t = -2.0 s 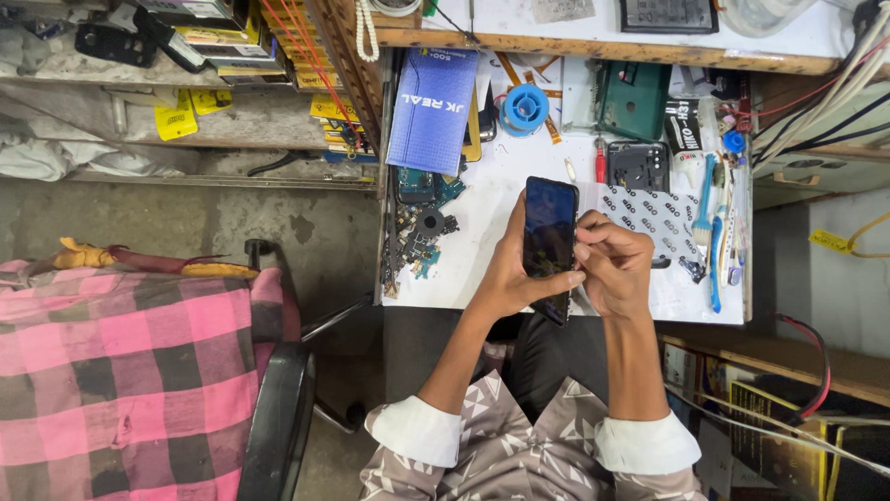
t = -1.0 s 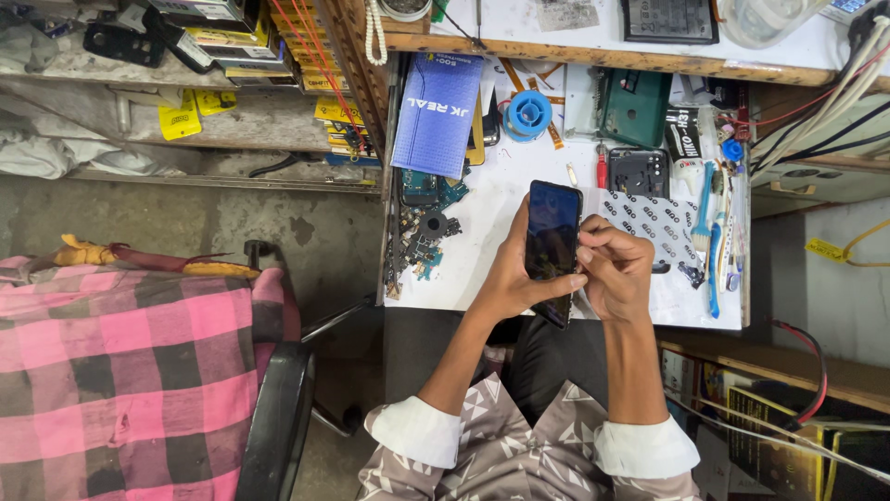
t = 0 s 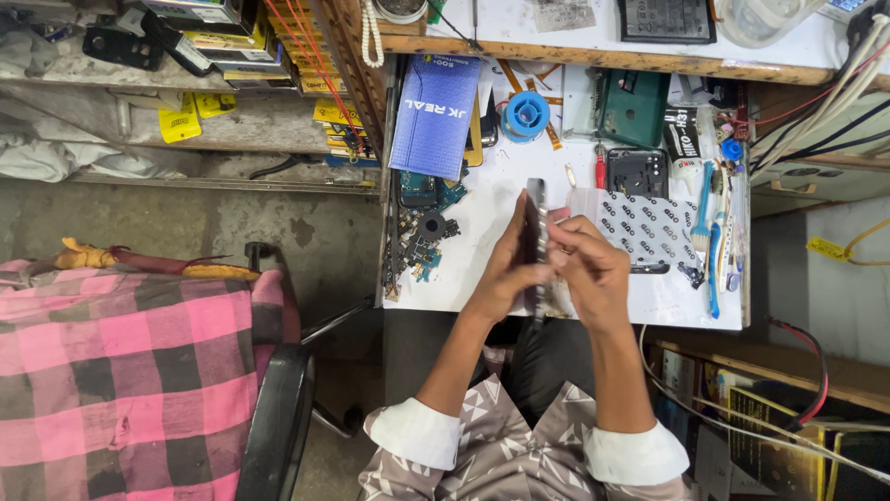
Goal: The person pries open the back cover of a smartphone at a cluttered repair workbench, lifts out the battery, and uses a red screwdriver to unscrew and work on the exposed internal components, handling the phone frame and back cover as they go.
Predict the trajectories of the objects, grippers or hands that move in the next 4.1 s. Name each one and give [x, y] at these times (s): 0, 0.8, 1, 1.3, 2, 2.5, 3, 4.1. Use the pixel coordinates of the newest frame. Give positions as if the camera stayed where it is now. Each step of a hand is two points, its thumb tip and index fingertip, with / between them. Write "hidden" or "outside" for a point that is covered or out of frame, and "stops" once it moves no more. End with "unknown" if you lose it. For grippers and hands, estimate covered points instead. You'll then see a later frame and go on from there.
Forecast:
black smartphone with exposed internals: [535, 248] [465, 232] [470, 233] [442, 251] [441, 234] [466, 217] [474, 220] [462, 211]
left hand: [544, 265]/[530, 189] [456, 236]/[485, 209] [466, 245]/[489, 206] [435, 230]/[463, 223] [428, 210]/[442, 209] [448, 192]/[466, 190] [455, 195]/[468, 172] [440, 191]/[448, 171]
right hand: [552, 256]/[549, 230] [475, 242]/[477, 218] [483, 255]/[492, 229] [442, 259]/[461, 236] [461, 214]/[467, 234] [487, 199]/[494, 218] [494, 203]/[499, 220] [436, 235]/[497, 168]

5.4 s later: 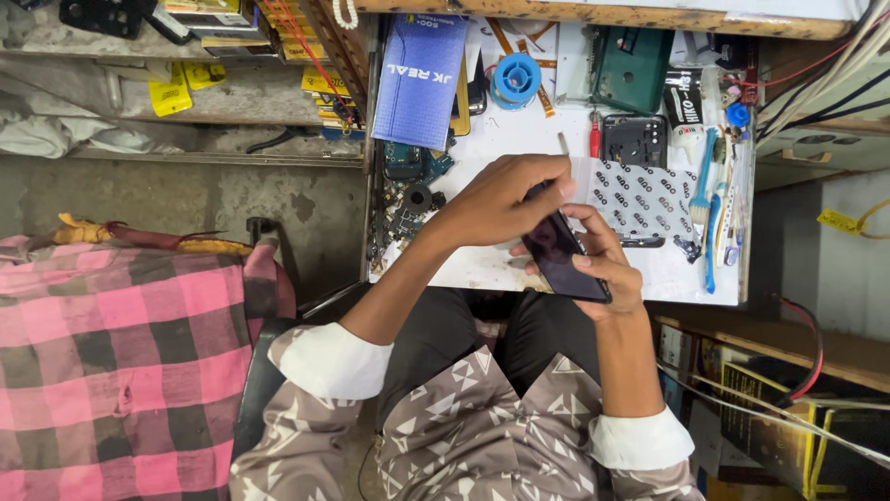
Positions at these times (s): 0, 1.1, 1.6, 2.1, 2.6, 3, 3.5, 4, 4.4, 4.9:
black smartphone with exposed internals: [556, 246] [529, 266] stops
left hand: [582, 192]/[556, 193] [531, 268]/[506, 232] stops
right hand: [588, 263]/[563, 205] [541, 276]/[534, 245] [543, 238]/[539, 231] stops

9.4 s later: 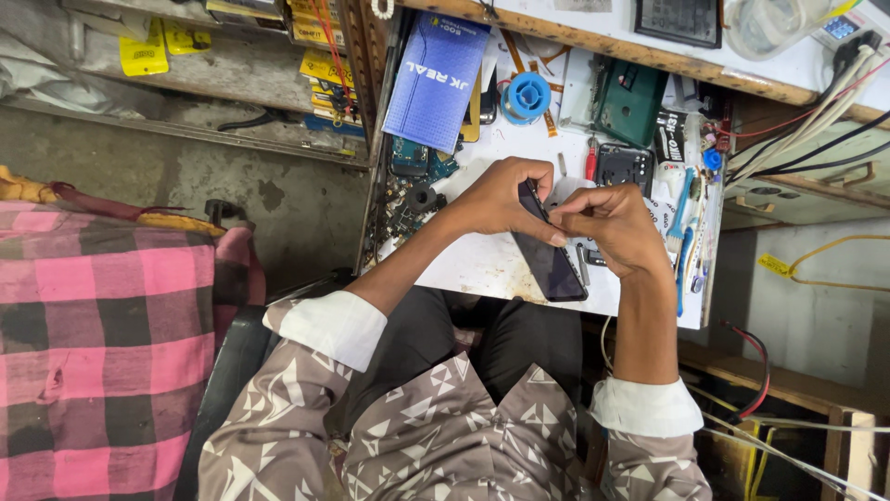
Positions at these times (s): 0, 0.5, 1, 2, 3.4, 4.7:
right hand: [562, 221]/[561, 213] [563, 222]/[562, 214] [563, 222]/[562, 213] [561, 221]/[560, 212] [561, 219]/[560, 210] [560, 261]/[541, 228]

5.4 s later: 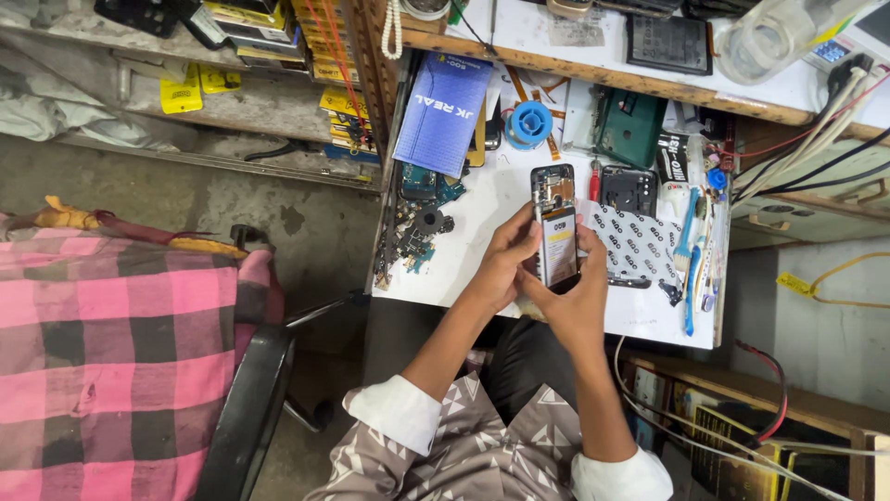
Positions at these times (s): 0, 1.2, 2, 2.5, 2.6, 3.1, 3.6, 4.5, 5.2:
black smartphone with exposed internals: [556, 228] [544, 229] [589, 243] [584, 243] [583, 242] [556, 234] [524, 233] [531, 232] [511, 257]
left hand: [541, 226]/[556, 199] [507, 220]/[538, 217] [531, 235]/[527, 238] [513, 219]/[529, 236] [513, 218]/[530, 235] [502, 210]/[546, 208] [484, 205]/[548, 203] [489, 211]/[536, 202] [517, 300]/[509, 207]
right hand: [521, 272]/[578, 225] [511, 282]/[592, 230] [638, 277]/[581, 246] [628, 266]/[562, 252] [627, 266]/[561, 251] [546, 278]/[559, 235] [505, 276]/[565, 231] [510, 284]/[567, 221] [526, 302]/[528, 231]

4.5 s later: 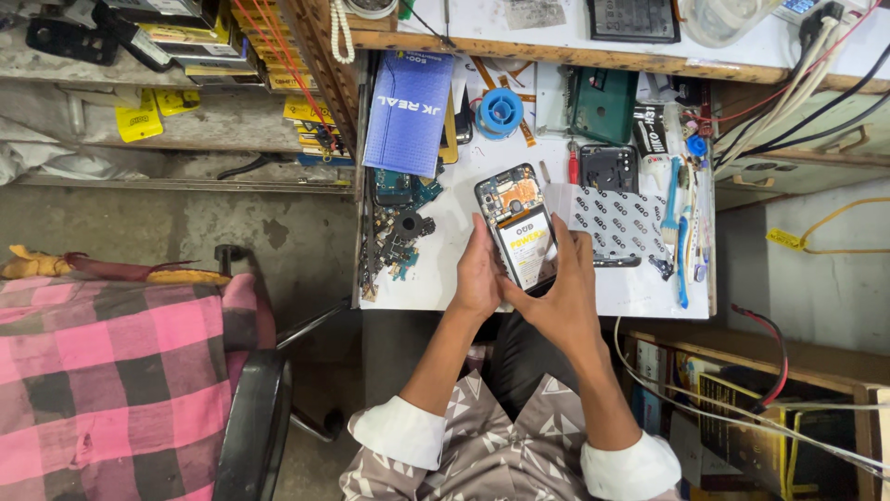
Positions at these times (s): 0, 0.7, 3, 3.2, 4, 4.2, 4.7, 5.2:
black smartphone with exposed internals: [519, 230] [503, 258] [509, 241] stops
logo-printed plastic battery wrapper: [612, 223] [612, 223] [612, 223] [612, 223] [605, 212] [609, 210] [666, 49] outside
left hand: [475, 214]/[521, 198] [513, 301]/[493, 210] unknown
right hand: [504, 285]/[554, 215] [523, 300]/[516, 229] outside/[681, 474] [702, 474]/[694, 453] [605, 243]/[608, 226] [624, 234]/[623, 220] [737, 91]/[740, 79] [609, 12]/outside

